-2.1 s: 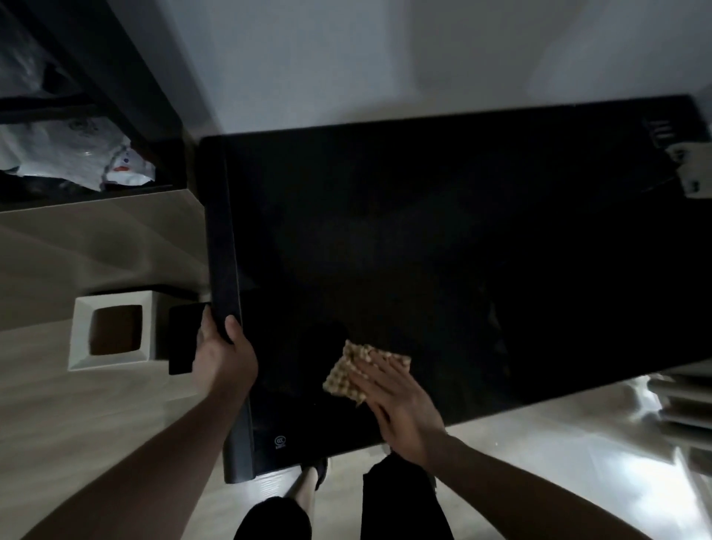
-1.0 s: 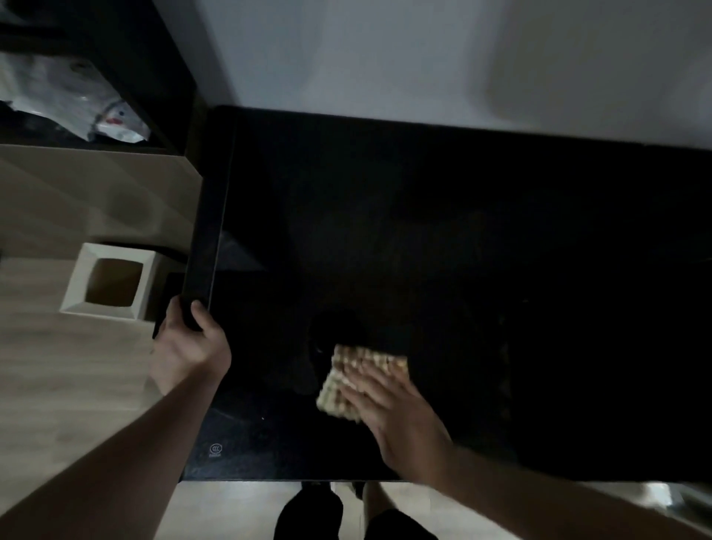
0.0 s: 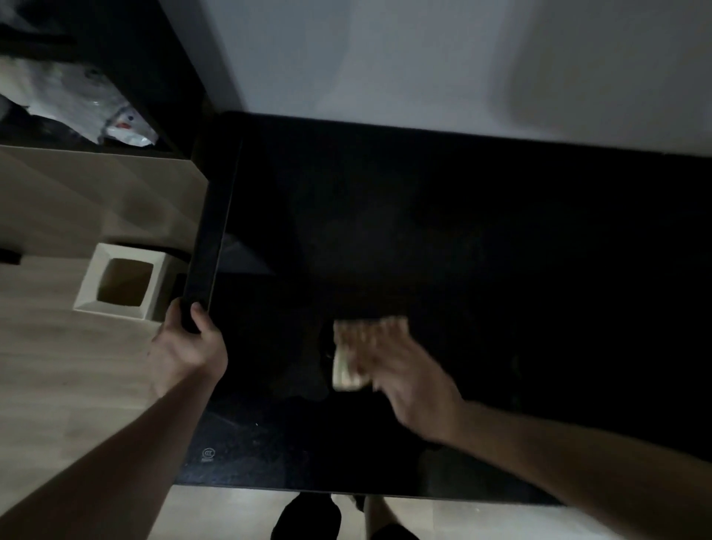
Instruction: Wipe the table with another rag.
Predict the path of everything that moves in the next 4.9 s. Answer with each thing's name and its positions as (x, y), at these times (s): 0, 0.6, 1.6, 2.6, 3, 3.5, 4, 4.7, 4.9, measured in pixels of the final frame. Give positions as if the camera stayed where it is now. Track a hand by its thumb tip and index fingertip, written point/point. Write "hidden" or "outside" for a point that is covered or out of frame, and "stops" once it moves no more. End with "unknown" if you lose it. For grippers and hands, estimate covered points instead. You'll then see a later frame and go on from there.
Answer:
yellow checkered rag: (367, 351) (485, 168) (457, 285) (389, 321) (378, 198) (408, 505) (526, 197) (475, 414) (533, 237)
left hand: (193, 304)/(183, 304) (191, 304)/(185, 305) (193, 307)/(183, 304) (193, 308)/(183, 304) (193, 308)/(179, 301) (196, 309)/(183, 308) (208, 326)/(172, 314) stops
right hand: (380, 369)/(349, 346) (500, 199)/(487, 164) (477, 314)/(459, 284) (413, 343)/(390, 311) (356, 218)/(366, 183) (424, 517)/(394, 500) (535, 215)/(528, 189) (492, 413)/(474, 402) (547, 256)/(532, 233)

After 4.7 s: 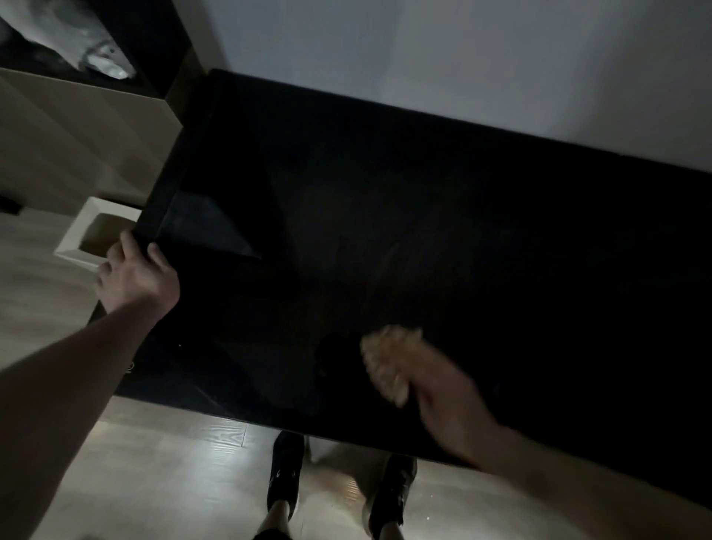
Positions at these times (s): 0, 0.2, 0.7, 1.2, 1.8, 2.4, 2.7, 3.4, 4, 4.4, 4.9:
yellow checkered rag: (392, 361) (478, 209) (429, 381) (541, 264) (553, 184) (510, 377) (576, 206) (526, 352) (485, 237) (543, 404) (602, 184)
left hand: (152, 247)/(122, 234) (153, 247)/(125, 234) (153, 250)/(123, 237) (382, 368)/(354, 328) (382, 358)/(350, 323) (383, 360)/(352, 325) (385, 359)/(353, 324) stops
right hand: (405, 358)/(394, 352) (488, 226)/(479, 206) (440, 407)/(422, 368) (552, 292)/(541, 264) (534, 200)/(539, 177) (529, 397)/(511, 362) (577, 225)/(573, 198) (550, 370)/(526, 343) (494, 262)/(478, 231) (571, 415)/(539, 390) (599, 207)/(599, 183)

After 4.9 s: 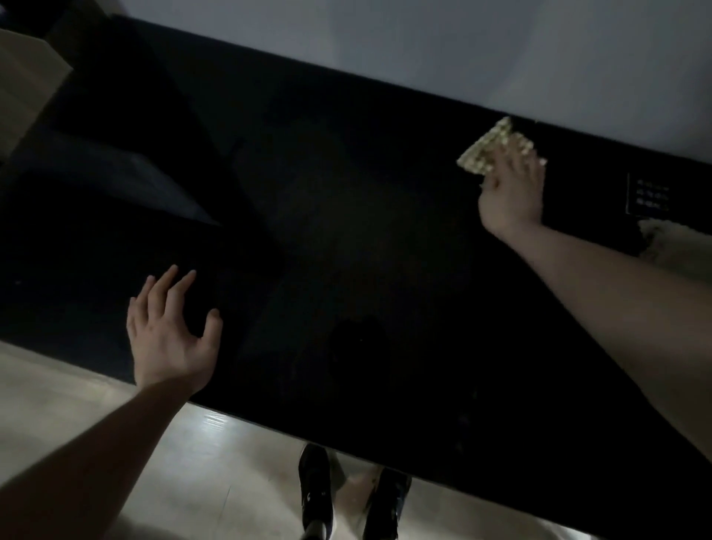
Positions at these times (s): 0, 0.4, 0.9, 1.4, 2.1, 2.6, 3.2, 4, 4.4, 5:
yellow checkered rag: (500, 150) (407, 408) (550, 182) (474, 433) (584, 244) (540, 385) (587, 435) (625, 428) (628, 255) (545, 132)
left hand: (213, 313)/(190, 273) (214, 312)/(190, 274) (214, 312)/(190, 274) (214, 313)/(191, 275) (214, 315)/(192, 276) (211, 316)/(190, 278) (230, 322)/(215, 282) (434, 371)/(407, 323) (434, 370)/(407, 321) (429, 368)/(403, 318)
right hand: (493, 176)/(500, 150) (434, 427)/(396, 392) (546, 206)/(549, 176) (503, 473)/(471, 418) (574, 276)/(580, 247) (564, 428)/(547, 379) (593, 475)/(587, 423) (641, 462)/(624, 415) (648, 297)/(633, 252) (529, 153)/(537, 122)

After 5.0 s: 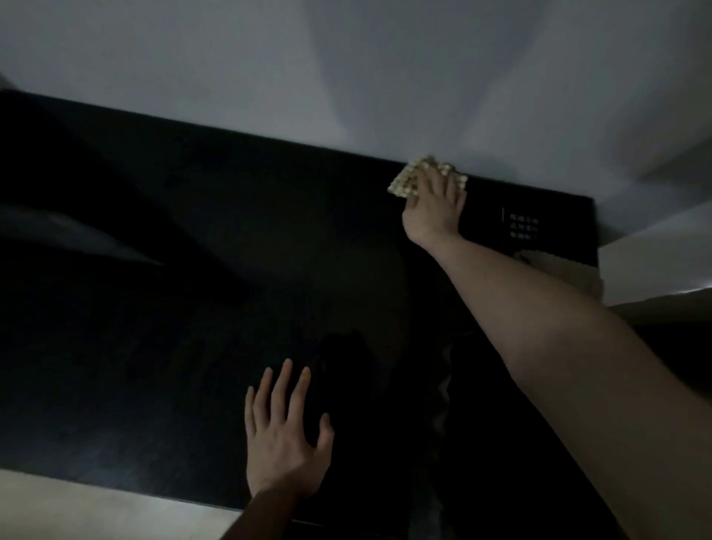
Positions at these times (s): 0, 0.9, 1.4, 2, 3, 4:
yellow checkered rag: (426, 179) (400, 217) (390, 421) (472, 443) (611, 262) (562, 210)
left hand: (327, 416)/(303, 369) (325, 416)/(301, 370) (327, 424)/(304, 371) (393, 432)/(388, 386) (591, 251)/(589, 249) (562, 249)/(554, 221)
right hand: (414, 199)/(419, 170) (416, 246)/(397, 210) (404, 449)/(374, 410) (482, 463)/(521, 428) (632, 284)/(635, 267) (564, 251)/(559, 224)

